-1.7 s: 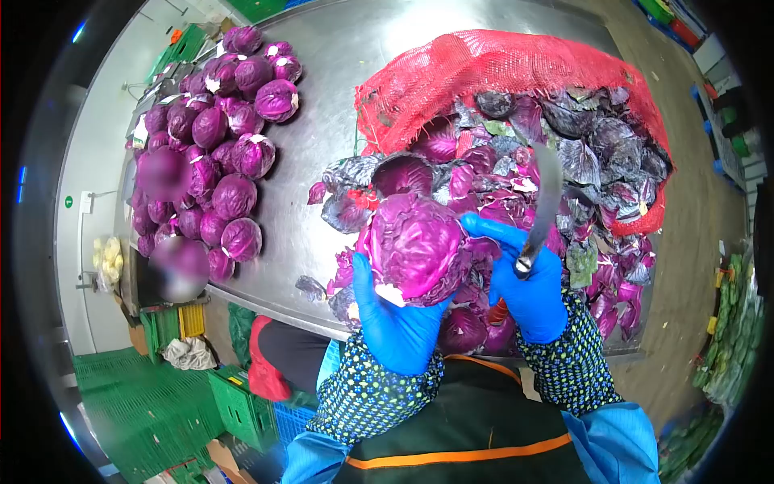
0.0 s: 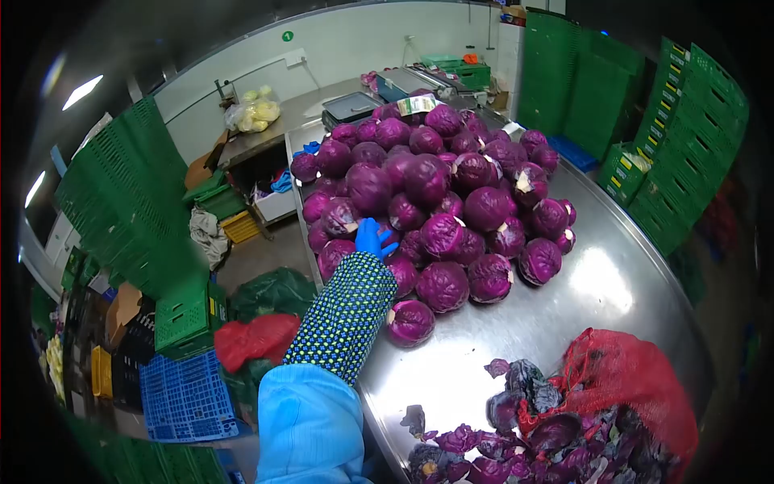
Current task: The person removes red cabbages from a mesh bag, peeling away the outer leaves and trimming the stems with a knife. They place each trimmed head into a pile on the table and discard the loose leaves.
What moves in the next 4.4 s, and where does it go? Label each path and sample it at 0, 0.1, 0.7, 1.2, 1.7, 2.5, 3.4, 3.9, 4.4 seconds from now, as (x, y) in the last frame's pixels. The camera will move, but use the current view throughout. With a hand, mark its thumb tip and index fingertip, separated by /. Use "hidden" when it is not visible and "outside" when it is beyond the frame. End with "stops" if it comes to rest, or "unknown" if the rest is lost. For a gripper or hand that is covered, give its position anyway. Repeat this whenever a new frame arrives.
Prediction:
red cabbage: (645, 452) (645, 452) (645, 452) (646, 452) outside (539, 475) outside outside outside
curved knife with red handle: hidden hidden hidden (665, 463) outside outside hidden outside outside

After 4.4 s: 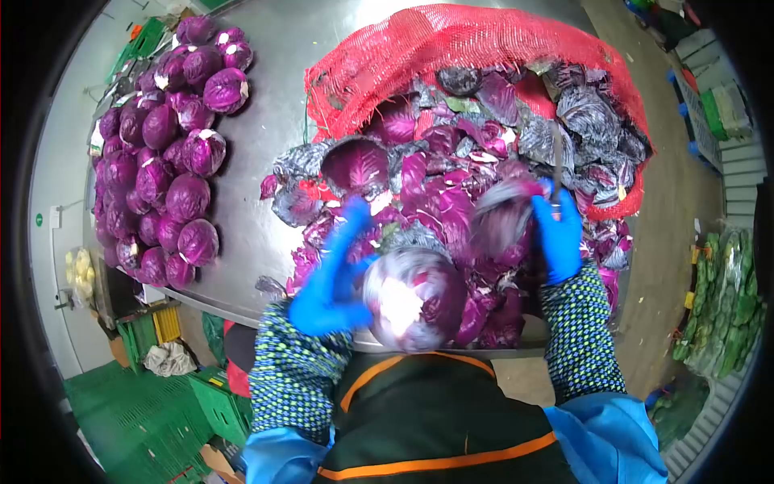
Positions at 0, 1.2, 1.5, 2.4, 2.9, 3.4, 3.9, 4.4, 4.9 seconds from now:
red cabbage: (414, 299) (438, 323) (448, 325) (420, 284) (387, 302) (437, 292) (444, 294) (428, 317) (419, 299)
curved knife with red handle: (556, 188) (507, 249) (492, 267) (471, 259) (577, 235) (492, 279) (464, 247) (493, 229) (496, 282)
left hand: (384, 319)/(358, 209) (427, 362)/(418, 288) (424, 376)/(425, 283) (423, 339)/(339, 267) (363, 284)/(415, 258) (440, 327)/(411, 259) (453, 325)/(425, 271) (437, 364)/(408, 319) (446, 343)/(379, 280)
right hand: (536, 198)/(536, 184) (492, 269)/(493, 255) (471, 286)/(479, 247) (464, 313)/(479, 289) (553, 262)/(551, 250) (493, 307)/(501, 276) (488, 282)/(473, 254) (481, 256)/(480, 246) (502, 311)/(513, 261)

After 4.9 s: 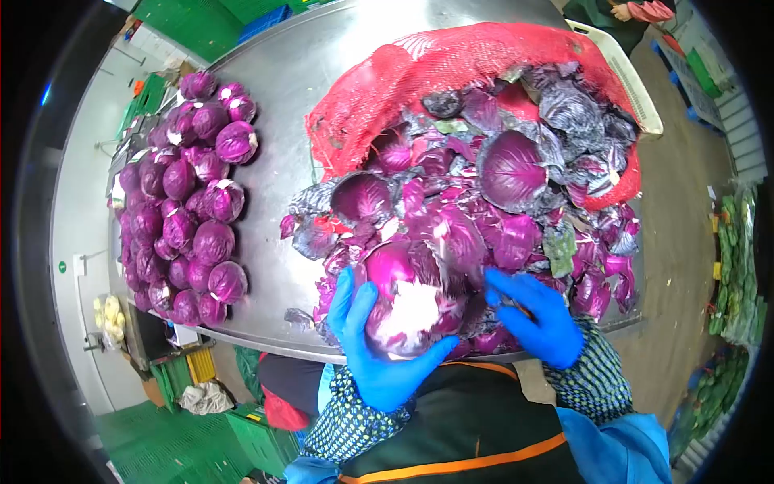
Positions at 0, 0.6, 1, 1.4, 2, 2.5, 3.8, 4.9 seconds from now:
red cabbage: (409, 299) (411, 291) (379, 289) (381, 295) (425, 295) (428, 295) (380, 320) (400, 322)
curved knife with red handle: (486, 281) (485, 247) (524, 241) (487, 250) (491, 246) (437, 285) (457, 264) (473, 279)
left hand: (447, 340)/(374, 287) (446, 326)/(388, 289) (348, 310)/(365, 268) (351, 272)/(395, 246) (426, 327)/(408, 268) (451, 313)/(407, 271) (416, 363)/(335, 293) (428, 397)/(345, 288)
right hand: (497, 307)/(497, 259) (472, 304)/(484, 248) (509, 268)/(509, 261) (486, 281)/(470, 238) (491, 284)/(495, 242) (472, 311)/(455, 287) (433, 317)/(430, 274) (440, 320)/(440, 268)

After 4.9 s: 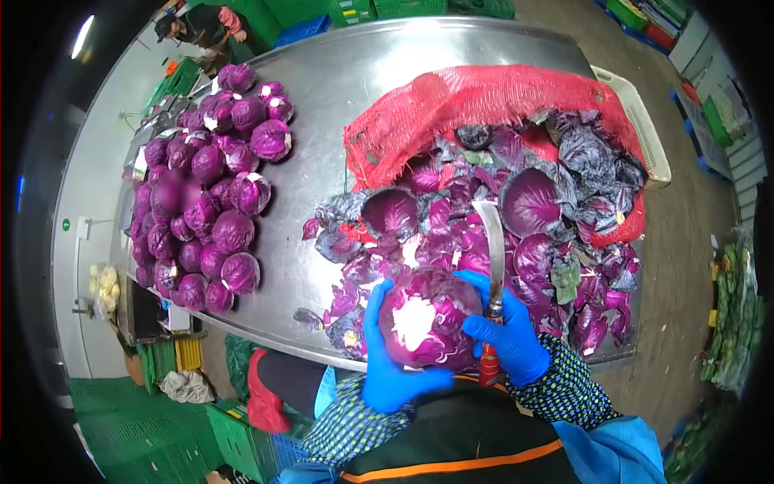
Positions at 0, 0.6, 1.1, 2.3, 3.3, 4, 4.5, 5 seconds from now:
red cabbage: (429, 319) (390, 320) (384, 308) (448, 318) (424, 307) (423, 302) (427, 304) (398, 309)
curved knife with red handle: (496, 288) (522, 287) (549, 240) (487, 253) (453, 305) (481, 320) (515, 262) (502, 280)
left hand: (450, 389)/(383, 283) (335, 334)/(385, 288) (373, 302)/(404, 282) (466, 343)/(431, 298) (450, 337)/(392, 279) (451, 333)/(388, 274) (449, 343)/(382, 282) (389, 294)/(416, 274)
right hand: (465, 321)/(466, 278) (506, 292)/(507, 281) (530, 264)/(533, 236) (486, 288)/(484, 259) (481, 326)/(476, 291) (510, 340)/(499, 314) (486, 294)/(488, 275) (487, 307)/(499, 249)

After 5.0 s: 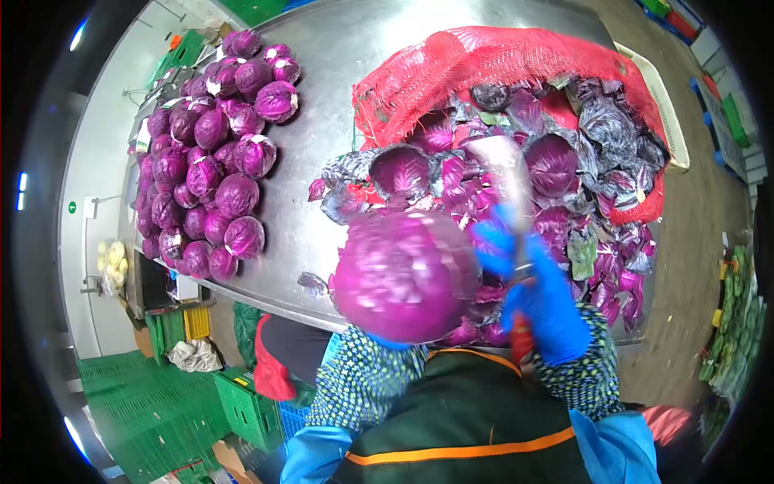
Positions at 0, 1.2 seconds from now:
red cabbage: (405, 275) (436, 283)
curved knife with red handle: (520, 248) (529, 196)
left hand: (395, 258)/(426, 237) (463, 326)/(385, 249)

